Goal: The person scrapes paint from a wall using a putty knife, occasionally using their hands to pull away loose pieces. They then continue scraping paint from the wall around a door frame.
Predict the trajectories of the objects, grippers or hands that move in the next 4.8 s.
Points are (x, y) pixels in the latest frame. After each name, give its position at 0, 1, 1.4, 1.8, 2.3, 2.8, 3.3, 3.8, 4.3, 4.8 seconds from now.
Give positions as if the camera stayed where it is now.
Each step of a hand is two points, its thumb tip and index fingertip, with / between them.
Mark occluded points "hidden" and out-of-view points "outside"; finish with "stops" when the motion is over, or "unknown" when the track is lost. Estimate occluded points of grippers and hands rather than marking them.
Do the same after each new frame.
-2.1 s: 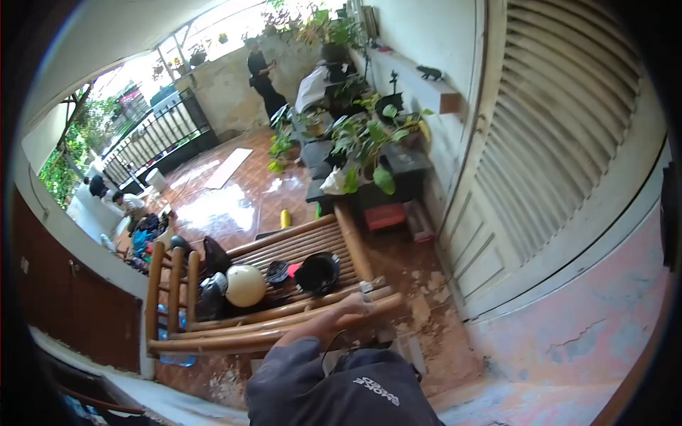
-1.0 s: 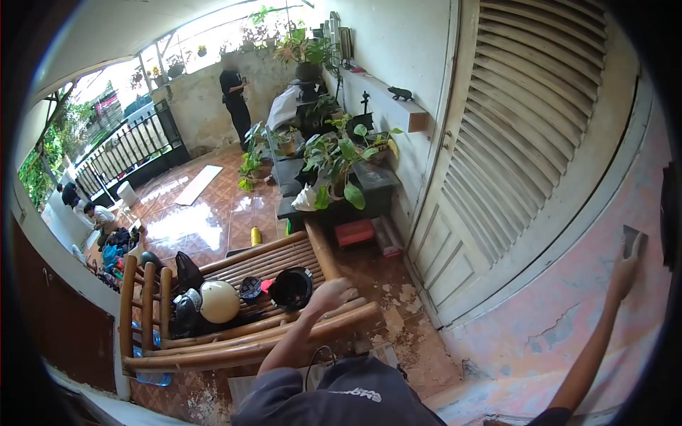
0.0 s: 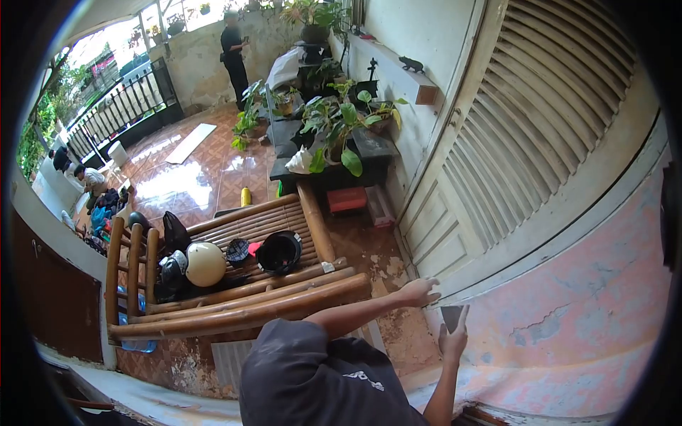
metal putty knife with wooden handle: (452, 318) (455, 295) (446, 288) (447, 273) (438, 282) (430, 290) (446, 304) (436, 304) (403, 282) (401, 275)
left hand: (438, 296)/(436, 287) (454, 277)/(452, 280) (437, 271)/(438, 272) (407, 264)/(411, 263) (423, 268)/(428, 269) (421, 279)/(422, 280) (441, 291)/(443, 290) (429, 292)/(432, 291) (394, 271)/(396, 270) (394, 262)/(396, 260)
right hand: (444, 328)/(471, 306) (453, 315)/(452, 321) (452, 307)/(454, 307) (405, 234)/(416, 230) (366, 233)/(367, 219) (442, 305)/(451, 300) (442, 317)/(444, 327) (439, 317)/(439, 319) (407, 296)/(412, 296) (404, 289)/(407, 294)

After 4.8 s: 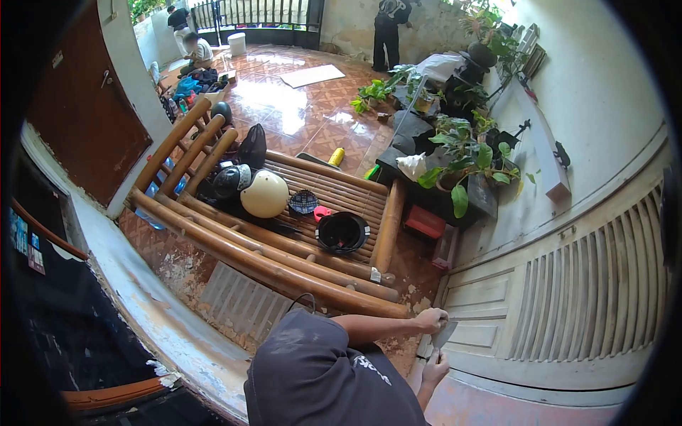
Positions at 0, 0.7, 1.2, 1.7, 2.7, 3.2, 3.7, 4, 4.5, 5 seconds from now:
metal putty knife with wooden handle: (441, 337) (432, 338) (443, 366) (477, 413) hidden hidden hidden outside hidden outside
left hand: (445, 323)/(446, 321) (437, 325)/(438, 324) (454, 354)/(455, 353) (462, 414)/(477, 418) unknown
right hand: (436, 350)/(433, 355) (426, 350)/(421, 361) (435, 377)/(429, 376) (461, 419)/(471, 423) unknown

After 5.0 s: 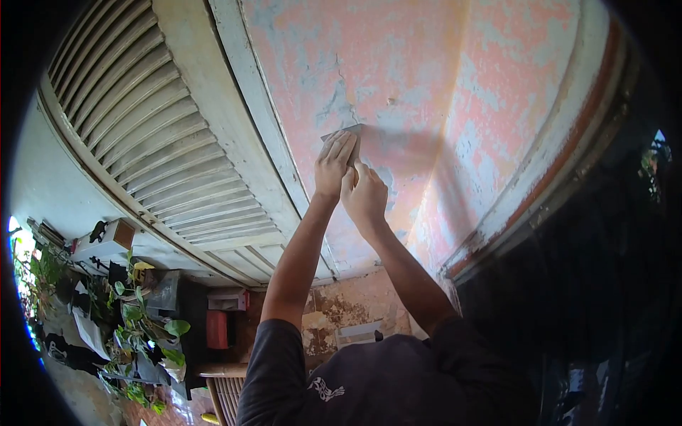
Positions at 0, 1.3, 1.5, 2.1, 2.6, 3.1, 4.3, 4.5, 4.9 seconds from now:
metal putty knife with wooden handle: (347, 146) (348, 26) (350, 31) (349, 169) (340, 125) (342, 111) (348, 124) stops
left hand: (354, 154)/(354, 136) (345, 28)/(329, 23) (348, 32)/(336, 27) (341, 183)/(344, 173) (351, 146)/(355, 128) (357, 126)/(358, 112) (361, 139)/(363, 122) stops
right hand: (350, 170)/(357, 161) outside outside (361, 197)/(363, 178) (352, 161)/(357, 142) (358, 146)/(361, 125) (365, 157)/(366, 136) stops

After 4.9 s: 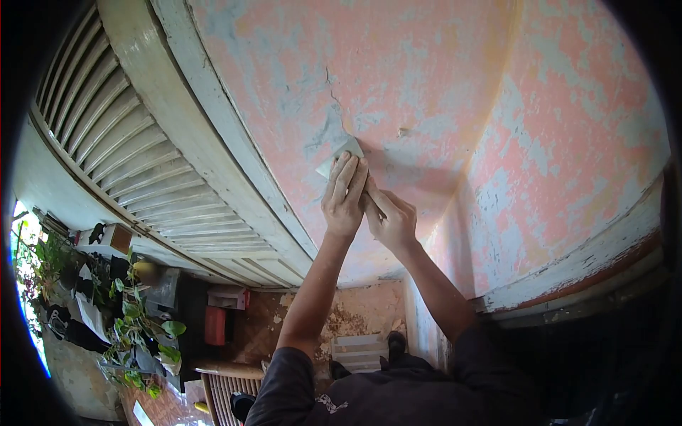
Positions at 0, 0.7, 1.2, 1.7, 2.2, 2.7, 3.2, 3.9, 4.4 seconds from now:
metal putty knife with wooden handle: (346, 161) (334, 137) (337, 142) (333, 130) (327, 95) (334, 104) (330, 107) (328, 132) (354, 245)
left hand: (361, 176)/(365, 160) (350, 158)/(355, 136) (353, 157)/(359, 141) (349, 147)/(355, 130) (345, 120)/(350, 98) (348, 125)/(353, 105) (343, 126)/(349, 101) (346, 147)/(349, 130) (360, 258)/(365, 247)
right hand: (369, 200)/(369, 177) (355, 180)/(358, 157) (359, 179)/(360, 159) (356, 176)/(358, 151) (349, 148)/(352, 125) (357, 152)/(357, 128) (357, 151)/(357, 130) (360, 173)/(360, 148) (363, 271)/(370, 254)

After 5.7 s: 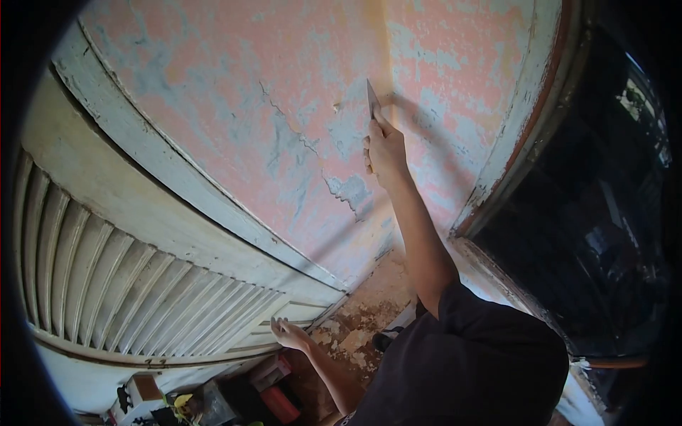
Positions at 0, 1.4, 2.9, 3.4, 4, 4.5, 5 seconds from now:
metal putty knife with wooden handle: (374, 106) (343, 91) (373, 61) (370, 55) (371, 63) (365, 51) (362, 37)
left hand: (278, 320)/(272, 316) (352, 127)/(349, 126) (384, 87)/(389, 65) (382, 83)/(388, 59) (379, 91)/(386, 67) (381, 71)/(384, 45) (376, 61)/(379, 37)
right hand: (371, 122)/(372, 109) (370, 111)/(381, 85) (392, 100)/(390, 96) (392, 95)/(388, 89) (392, 98)/(393, 101) (392, 91)/(392, 94) (387, 76)/(386, 78)

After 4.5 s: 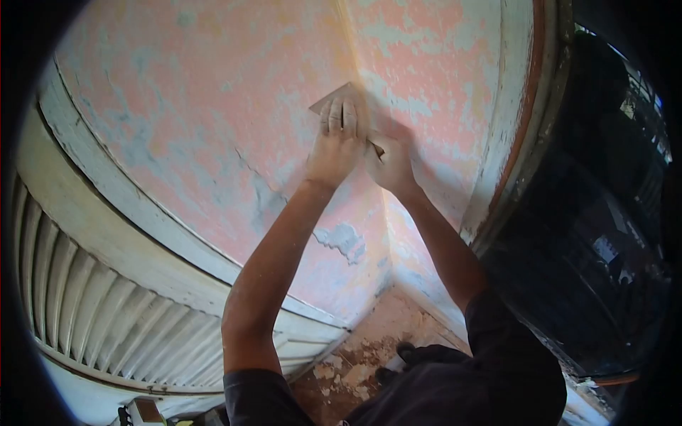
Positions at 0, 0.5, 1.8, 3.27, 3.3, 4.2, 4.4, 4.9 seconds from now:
metal putty knife with wooden handle: (338, 105) (334, 91) (330, 84) (304, 33) (304, 31) (281, 15) outside outside
left hand: (355, 125)/(355, 98) (349, 115)/(350, 90) (336, 110)/(345, 89) (311, 55)/(322, 35) (310, 48)/(321, 30) (286, 32)/(290, 19) outside outside
right hand: (367, 144)/(367, 147) (360, 129)/(360, 132) (349, 122)/(352, 131) (331, 72)/(333, 78) (330, 65)/(332, 71) (291, 50)/(296, 58) outside outside

